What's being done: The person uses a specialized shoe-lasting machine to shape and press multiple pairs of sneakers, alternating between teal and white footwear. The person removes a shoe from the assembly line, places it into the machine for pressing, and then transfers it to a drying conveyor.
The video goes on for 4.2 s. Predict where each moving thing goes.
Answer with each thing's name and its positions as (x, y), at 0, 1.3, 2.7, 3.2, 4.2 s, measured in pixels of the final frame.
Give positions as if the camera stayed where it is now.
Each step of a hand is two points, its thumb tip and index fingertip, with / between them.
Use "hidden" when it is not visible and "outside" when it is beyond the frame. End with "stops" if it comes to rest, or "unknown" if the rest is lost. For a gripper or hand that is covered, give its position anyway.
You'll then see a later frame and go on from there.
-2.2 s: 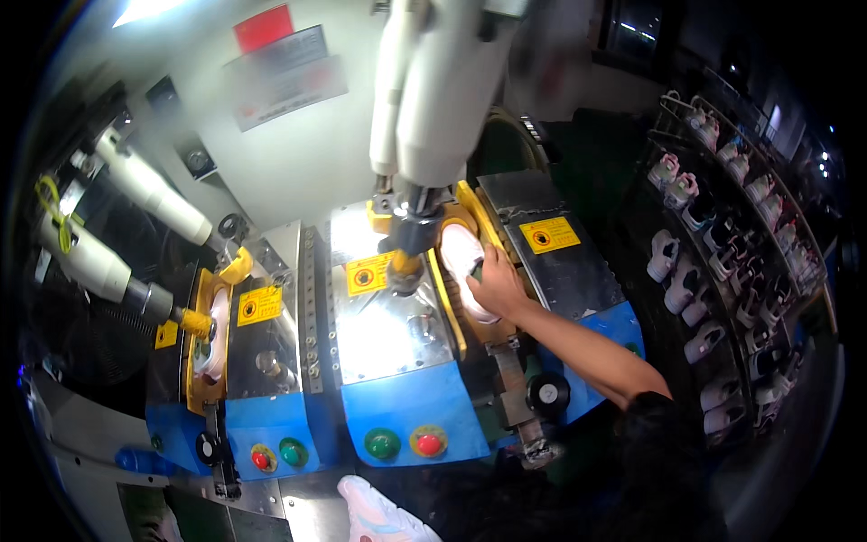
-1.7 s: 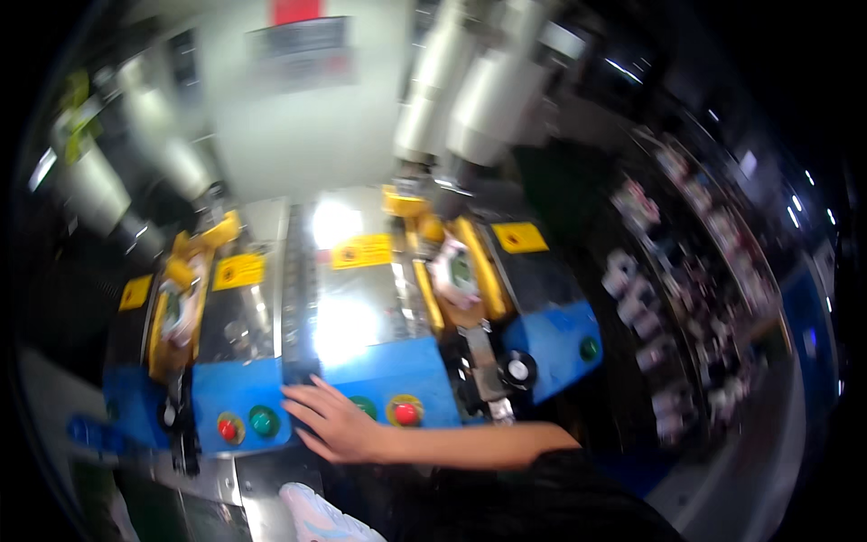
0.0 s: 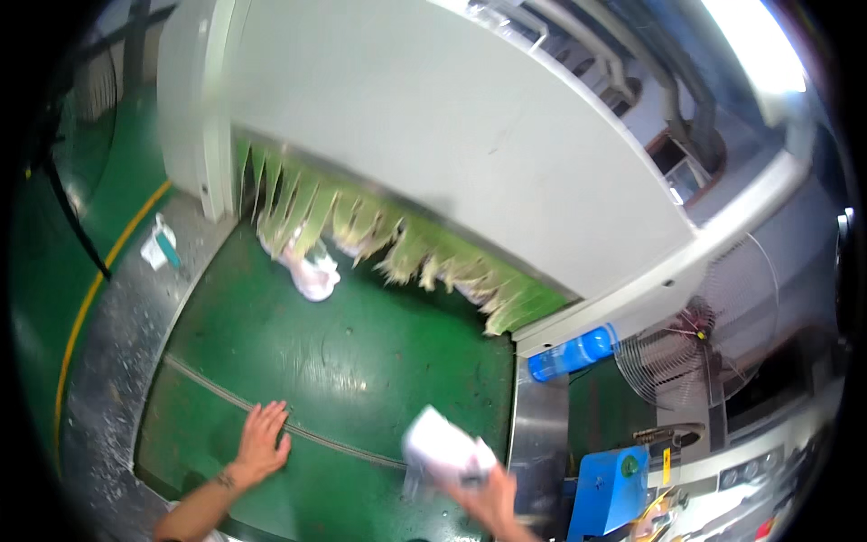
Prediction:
pink and white sneaker: hidden (598, 514) (445, 478) outside hidden
pink and white sneaker: (446, 451) outside (615, 530) outside outside
left hand: (291, 446)/(283, 421) (610, 525)/(619, 506) outside/(446, 539) outside unknown
right hand: (447, 478)/(465, 446) outside (614, 522)/(624, 524) outside outside

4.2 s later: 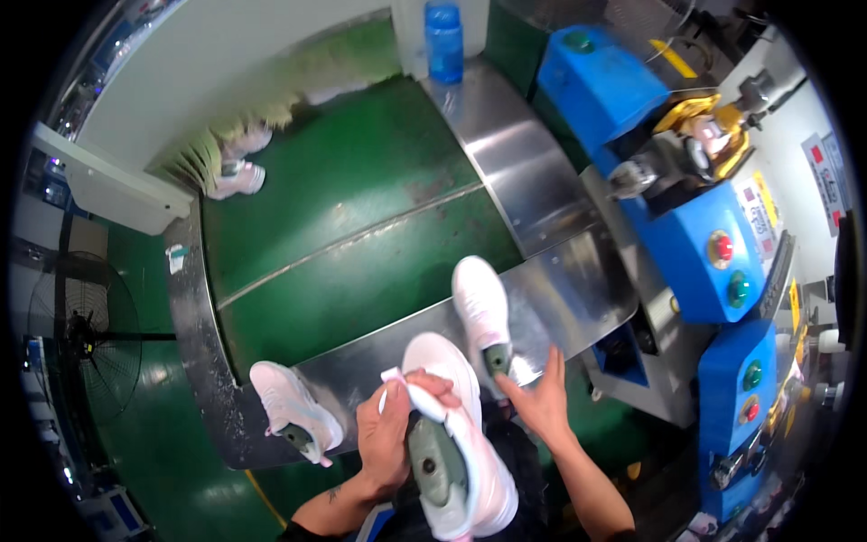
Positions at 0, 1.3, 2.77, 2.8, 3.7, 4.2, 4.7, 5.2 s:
pink and white sneaker: (784, 354) (784, 354) (784, 354) (784, 354) (784, 354) (784, 354) (794, 374) (666, 395)
pink and white sneaker: (482, 314) outside hidden hidden hidden hidden hidden hidden
pink and white sneaker: (455, 440) outside hidden hidden hidden hidden hidden hidden
pink and white sneaker: (236, 179) hidden (223, 221) (230, 232) (617, 397) (754, 507) (739, 506) (796, 369)
left hand: (389, 382)/(442, 391) outside (249, 325)/(235, 314) (249, 327)/(234, 315) (539, 414)/(535, 371) (778, 392)/(787, 347) (798, 385)/(800, 350) (666, 452)/(641, 413)
right hand: (501, 377)/(548, 347) outside (222, 225)/(228, 196) (228, 236)/(238, 210) (614, 507)/(644, 451) outside/(726, 524) (705, 537)/(707, 522) (795, 357)/(796, 355)

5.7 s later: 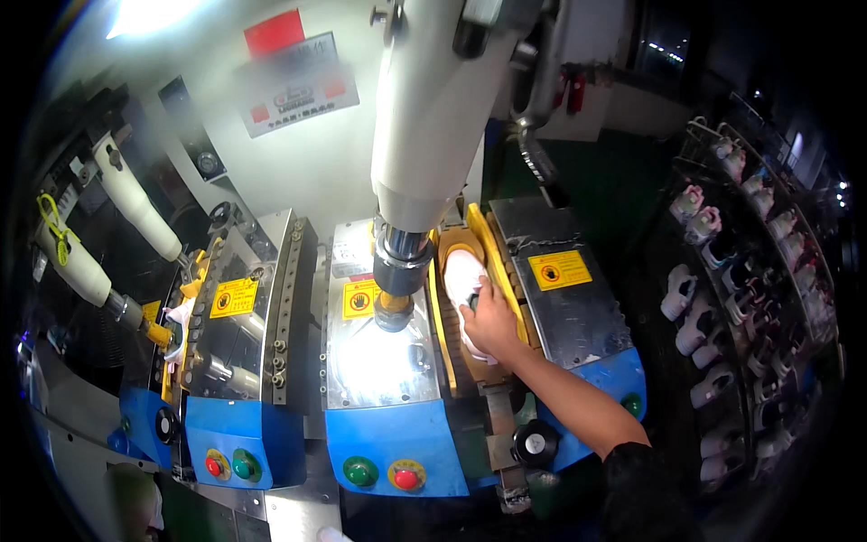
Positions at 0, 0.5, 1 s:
pink and white sneaker: (333, 535) outside (358, 541)
pink and white sneaker: (469, 298) (450, 309) (450, 309)
right hand: (464, 309)/(484, 279) (490, 397)/(505, 385) (502, 369)/(518, 355)

